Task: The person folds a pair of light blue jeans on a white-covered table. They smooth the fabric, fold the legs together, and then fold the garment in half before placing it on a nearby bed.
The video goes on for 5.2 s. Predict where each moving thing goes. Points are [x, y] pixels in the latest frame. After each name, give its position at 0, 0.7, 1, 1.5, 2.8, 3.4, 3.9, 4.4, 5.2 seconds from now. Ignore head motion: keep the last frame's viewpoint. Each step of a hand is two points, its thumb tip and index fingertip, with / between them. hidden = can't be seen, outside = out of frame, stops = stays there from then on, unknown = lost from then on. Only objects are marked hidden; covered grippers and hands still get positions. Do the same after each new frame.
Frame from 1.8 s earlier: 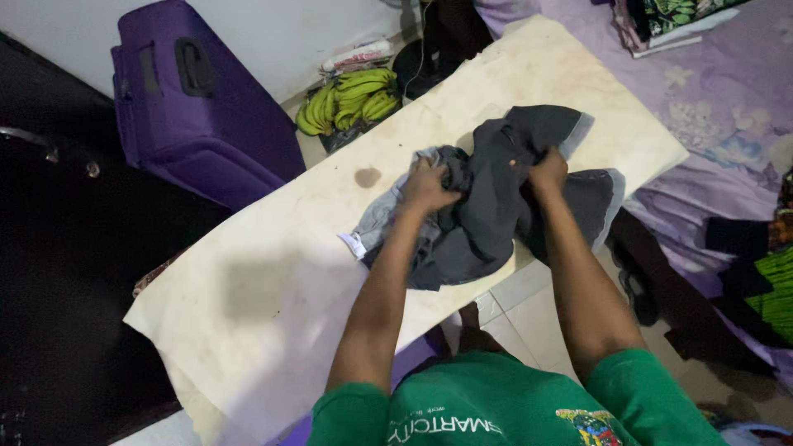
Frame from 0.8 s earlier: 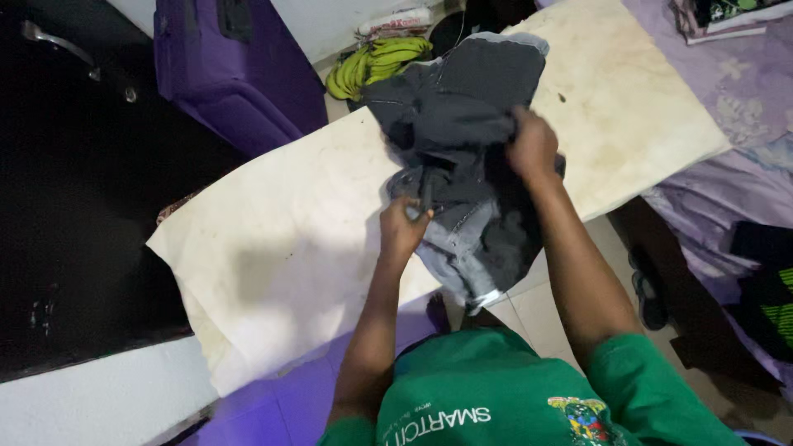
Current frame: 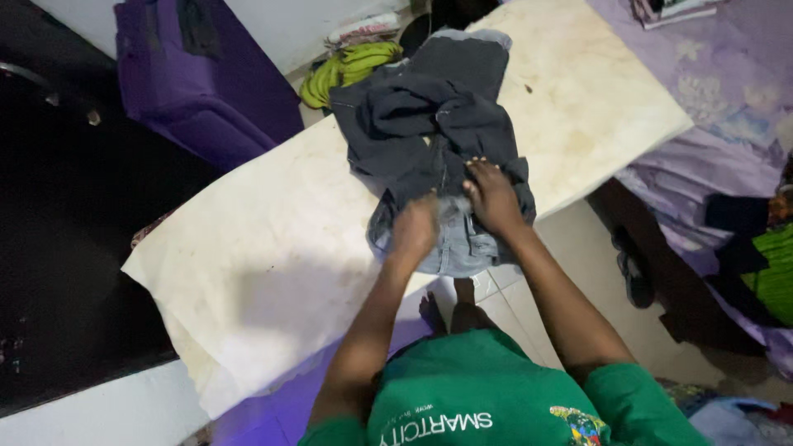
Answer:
dark grey jeans with light blue inside: [444, 155] [443, 150] [442, 156] [444, 162] [455, 163] [452, 165] [450, 168] [451, 173] [459, 174]
left hand: [434, 209]/[438, 201] [418, 197]/[415, 175] [418, 210]/[415, 193] [418, 229]/[422, 209] [442, 198]/[436, 178] [432, 203]/[414, 194] [429, 195]/[415, 179] [424, 212]/[421, 187] [433, 211]/[418, 180]
right hand: [467, 181]/[472, 160] [495, 181]/[495, 154] [453, 194]/[438, 156] [409, 99]/[404, 88] [479, 160]/[476, 153] [466, 168]/[459, 155] [463, 170]/[464, 153] [480, 169]/[475, 150] [470, 175]/[464, 158]

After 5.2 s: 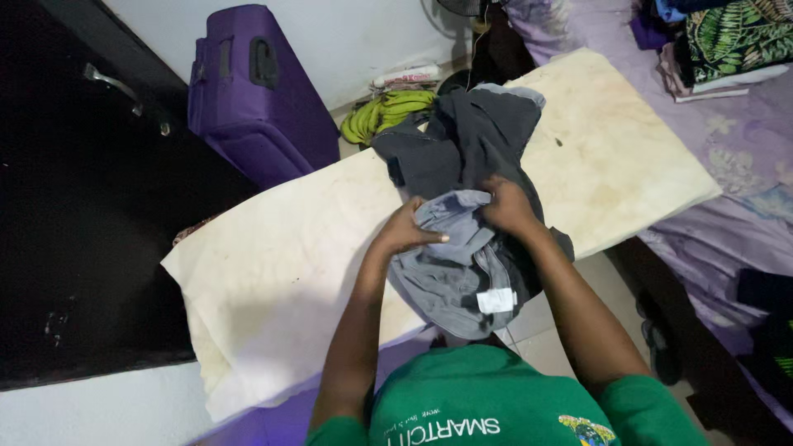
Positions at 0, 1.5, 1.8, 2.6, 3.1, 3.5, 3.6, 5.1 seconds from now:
left hand: [443, 236]/[432, 206] [438, 189]/[448, 188] [448, 223]/[437, 206] [431, 191]/[422, 187] [439, 211]/[423, 197] [444, 203]/[438, 187] [452, 217]/[448, 197] [453, 217]/[450, 190]
right hand: [482, 207]/[477, 191] [487, 214]/[489, 184] [485, 219]/[491, 192] [460, 205]/[451, 193] [468, 205]/[464, 187] [473, 197]/[479, 182] [477, 196]/[478, 181] [477, 192]/[481, 172]

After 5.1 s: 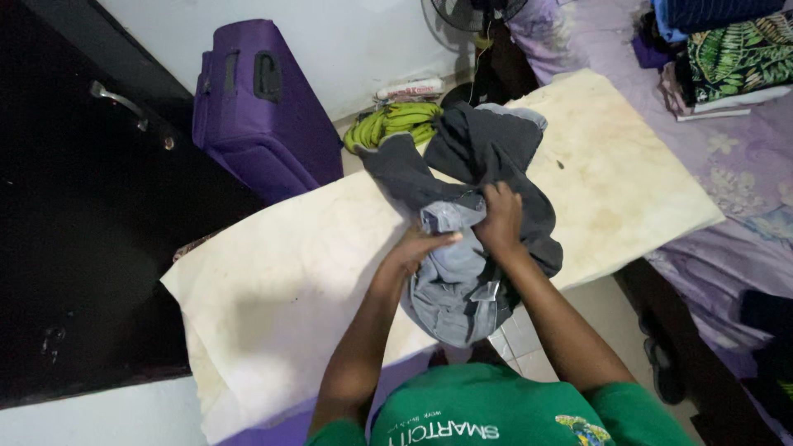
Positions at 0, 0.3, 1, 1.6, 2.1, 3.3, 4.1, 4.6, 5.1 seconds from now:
left hand: [455, 240]/[452, 214] [444, 229]/[436, 214] [445, 232]/[431, 217] [457, 246]/[448, 219] [439, 222]/[431, 210] [442, 228]/[432, 213] [452, 240]/[441, 218] [451, 240]/[437, 218] [443, 226]/[431, 209]
right hand: [479, 215]/[483, 196] [469, 225]/[472, 205] [464, 235]/[464, 213] [470, 216]/[478, 200] [456, 235]/[469, 209] [464, 232]/[459, 215] [465, 236]/[467, 220] [464, 244]/[468, 216] [461, 235]/[454, 218]

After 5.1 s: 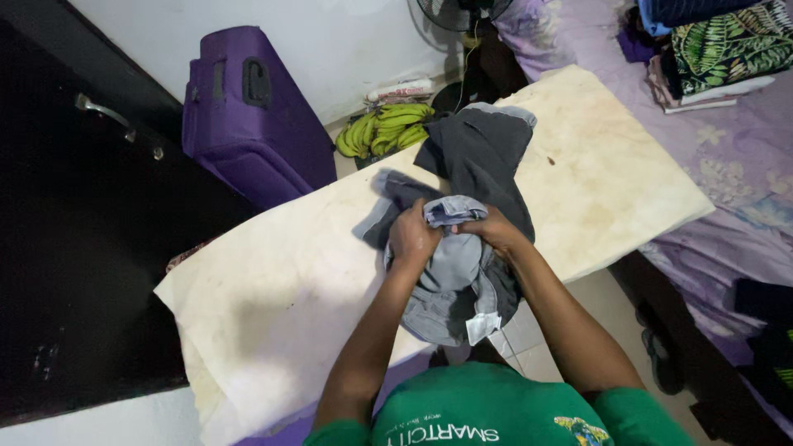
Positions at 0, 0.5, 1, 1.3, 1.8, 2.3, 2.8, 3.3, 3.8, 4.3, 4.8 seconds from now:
left hand: [439, 223]/[426, 206] [455, 238]/[451, 219] [441, 221]/[433, 210] [448, 236]/[445, 215] [439, 222]/[433, 200] [444, 233]/[441, 218] [438, 231]/[424, 206] [441, 238]/[439, 214] [435, 237]/[426, 218] [434, 237]/[431, 220] [428, 220]/[450, 220]
right hand: [457, 231]/[449, 215] [461, 211]/[471, 195] [455, 244]/[457, 215] [459, 227]/[462, 191] [467, 235]/[456, 215] [458, 224]/[462, 196] [460, 233]/[454, 218] [452, 221]/[461, 204] [457, 234]/[452, 213] [455, 231]/[460, 203] [462, 210]/[454, 221]

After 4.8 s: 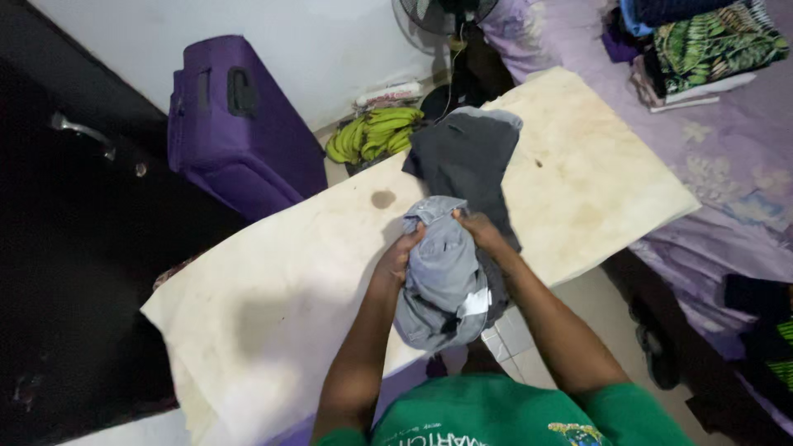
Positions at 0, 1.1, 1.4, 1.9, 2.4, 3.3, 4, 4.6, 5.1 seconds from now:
left hand: [419, 227]/[441, 226] [422, 211]/[411, 211] [389, 222]/[381, 224] [439, 218]/[414, 204] [397, 264]/[393, 257] [384, 209]/[380, 222] [450, 225]/[404, 199] [404, 243]/[385, 223] [426, 200]/[413, 195]
right hand: [452, 215]/[445, 226] [446, 234]/[451, 228] [462, 215]/[462, 212] [454, 205]/[459, 207] [497, 180]/[496, 176] [492, 208]/[488, 207] [453, 194]/[457, 201] [468, 181]/[462, 191] [449, 213]/[460, 200]

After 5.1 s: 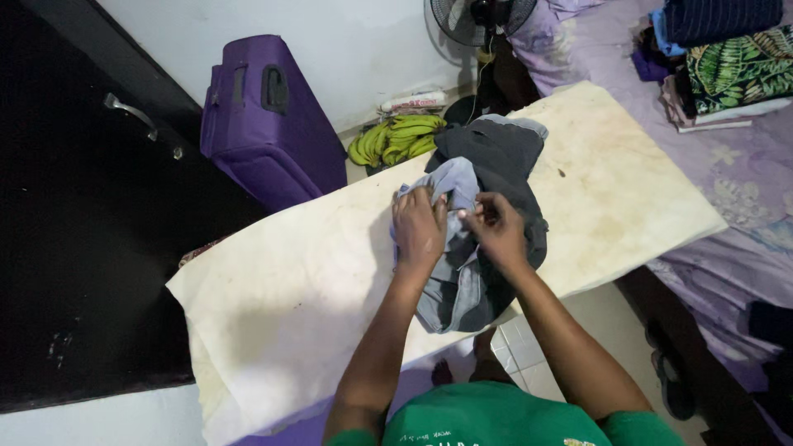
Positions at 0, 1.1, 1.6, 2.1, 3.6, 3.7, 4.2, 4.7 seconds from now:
left hand: [444, 198]/[431, 192] [460, 236]/[430, 193] [434, 218]/[404, 191] [401, 225]/[392, 209] [422, 221]/[415, 210] [403, 216]/[395, 206] [419, 240]/[413, 208] [453, 236]/[461, 207]
right hand: [465, 213]/[477, 202] [488, 168]/[487, 178] [466, 171]/[463, 156] [452, 227]/[461, 220] [448, 200]/[463, 204] [473, 161]/[481, 169] [473, 260]/[488, 214] [495, 238]/[497, 221]

